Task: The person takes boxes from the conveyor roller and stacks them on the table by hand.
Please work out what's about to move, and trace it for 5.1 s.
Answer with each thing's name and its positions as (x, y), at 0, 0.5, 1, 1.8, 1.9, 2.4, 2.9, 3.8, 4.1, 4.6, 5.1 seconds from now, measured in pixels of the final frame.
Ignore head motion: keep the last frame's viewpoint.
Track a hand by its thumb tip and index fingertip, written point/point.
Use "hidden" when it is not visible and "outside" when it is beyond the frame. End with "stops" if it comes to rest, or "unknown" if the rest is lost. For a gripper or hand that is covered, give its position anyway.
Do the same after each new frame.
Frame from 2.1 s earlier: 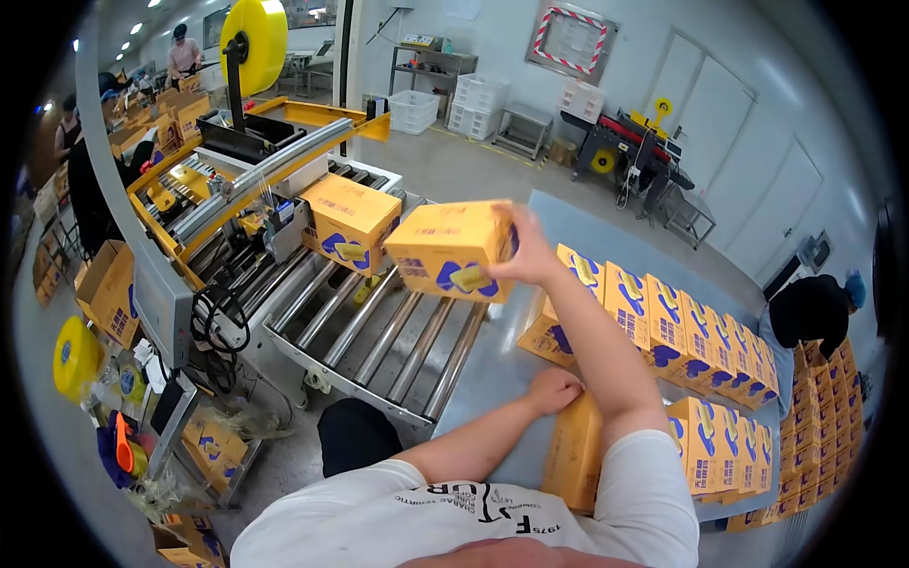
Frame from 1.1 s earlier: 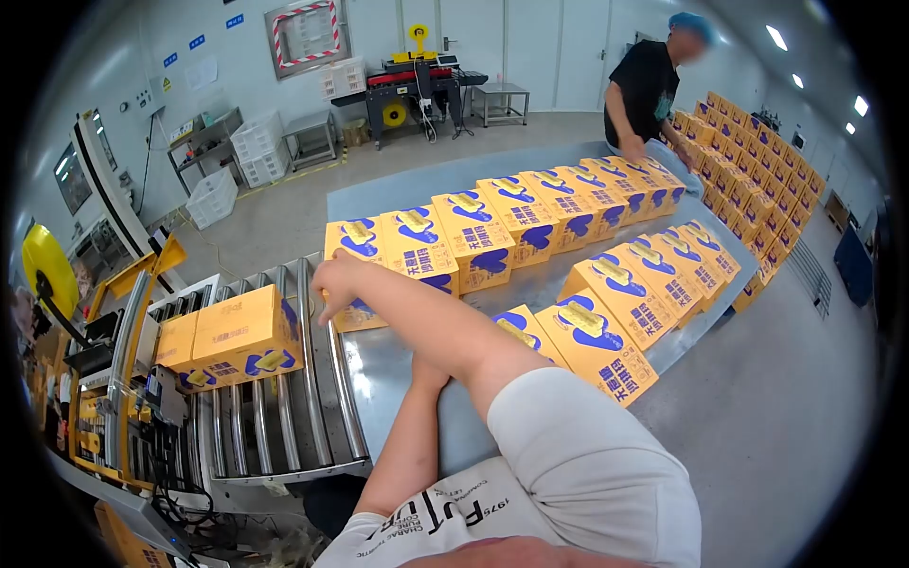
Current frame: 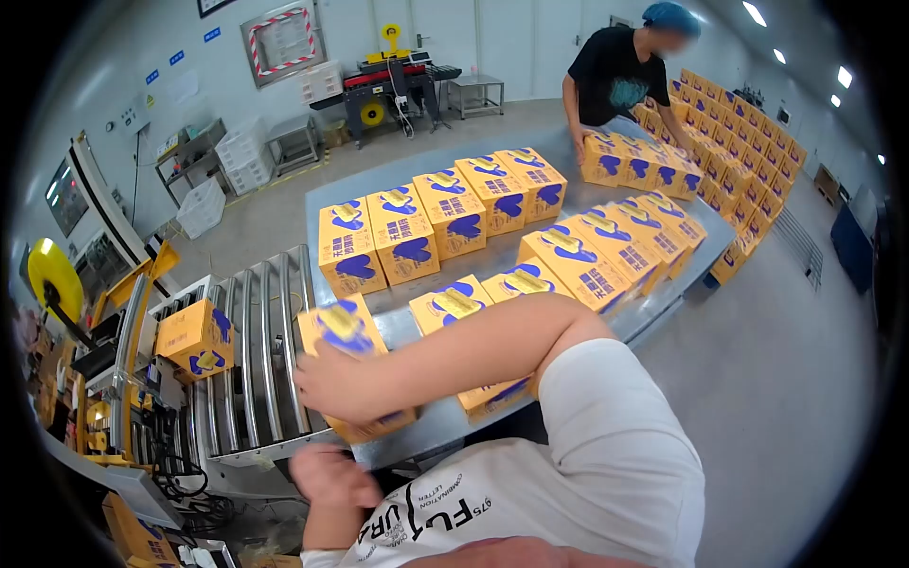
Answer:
yellow and blue carton: (528, 288) (528, 288) (609, 256) (662, 235) stops
yellow and blue carton: (462, 334) (462, 334) (579, 270) (635, 249) stops
yellow and blue carton: (352, 362) (417, 345) (525, 316) (524, 309) (526, 303) (596, 264) stops
yellow and blue carton: (196, 338) (196, 338) (196, 338) (248, 353) (254, 360) (340, 350) (576, 299) stops
yellow and blue carton: hidden hidden (200, 333) (200, 333) (200, 333) (200, 333) (200, 333) (312, 364) (463, 359) (506, 341) (506, 341)
left hand: (369, 473)/(357, 460) (371, 359)/(405, 334) (476, 321)/(492, 318) (268, 380)/(229, 382) (256, 377)/(224, 388) (309, 370)/(294, 340) (433, 325)/(419, 290) (295, 377)/(304, 351) (462, 376)/(446, 348) (450, 317)/(445, 308) (435, 318)/(433, 310)
right hand: (351, 424)/(312, 387) (450, 433)/(400, 393) (542, 361)/(523, 324) (539, 340)/(527, 304) (538, 337)/(531, 301) (553, 348)/(571, 300) (574, 347)/(586, 308) (578, 342)/(589, 312) (577, 344)/(587, 318) (490, 284)/(481, 251) (333, 277)/(321, 247)

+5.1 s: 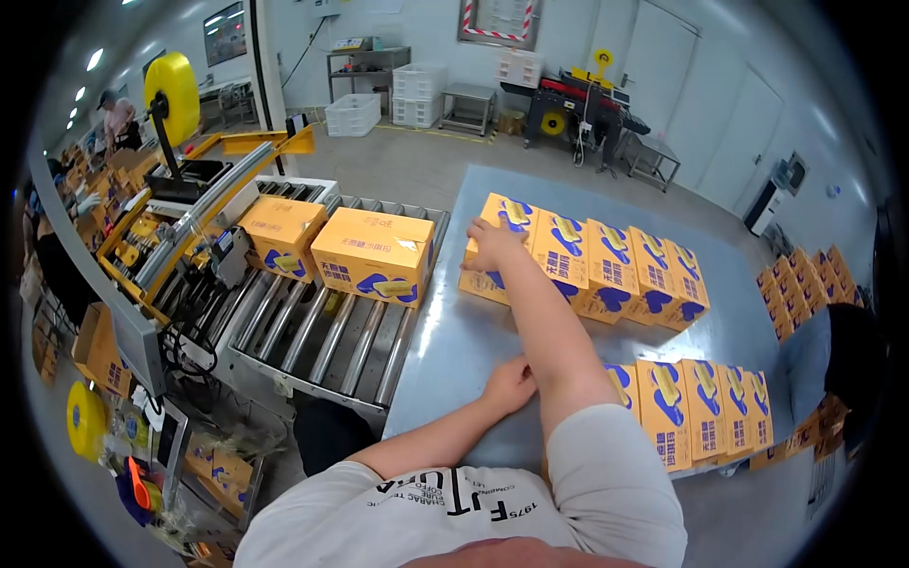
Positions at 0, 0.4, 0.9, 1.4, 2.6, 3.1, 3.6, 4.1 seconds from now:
yellow and blue carton: (498, 248) (581, 262) (682, 305) stops
yellow and blue carton: (560, 260) (634, 278) (711, 312) stops
yellow and blue carton: (609, 271) (670, 288) (734, 315) stops
yellow and blue carton: (652, 278) (700, 294) (755, 318) (755, 318) (755, 318) (755, 318) hidden hidden
yellow and blue carton: (685, 285) (724, 300) (770, 319) (770, 319) hidden hidden hidden hidden
yellow and blue carton: (372, 256) (372, 256) (372, 256) (509, 280) (675, 554) (628, 547) stops
yellow and blue carton: (284, 236) (284, 236) (284, 236) (284, 236) (284, 236) (480, 285) (514, 330) (652, 349)
left hand: (540, 371)/(541, 361) (547, 376)/(544, 369) (553, 382)/(549, 378) (552, 383)/(549, 380) (540, 373)/(540, 367) (508, 248)/(488, 226) (500, 358)/(521, 279) (635, 423)/(707, 379)
right hand: (467, 270)/(471, 234) (560, 283)/(567, 249) (602, 295)/(614, 270) (549, 307)/(551, 252) (664, 553)/outside (701, 523)/(706, 524) (705, 441)/(724, 416) (651, 426)/(677, 382)

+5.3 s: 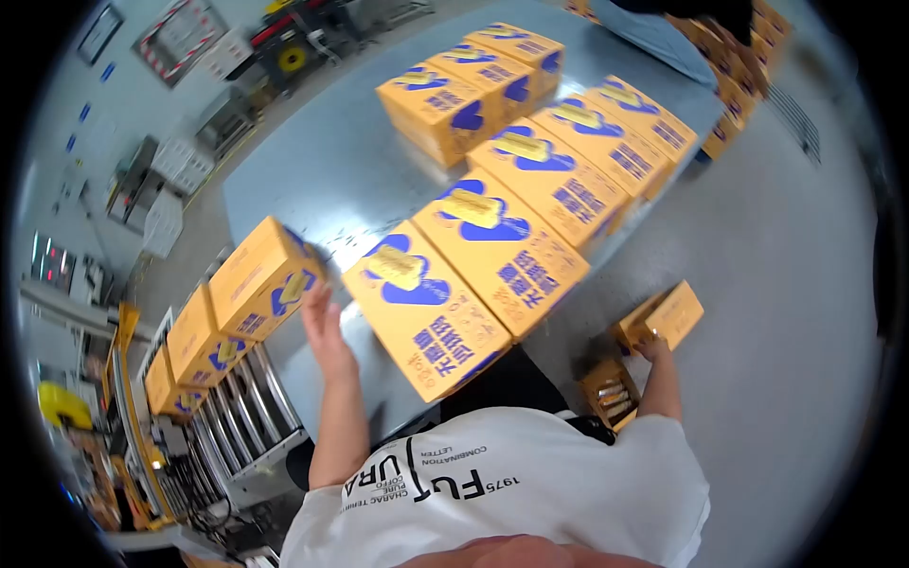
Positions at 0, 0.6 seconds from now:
yellow and blue carton: (670, 318) (511, 425)
right hand: (633, 341)/(651, 326) (319, 222)/(302, 189)

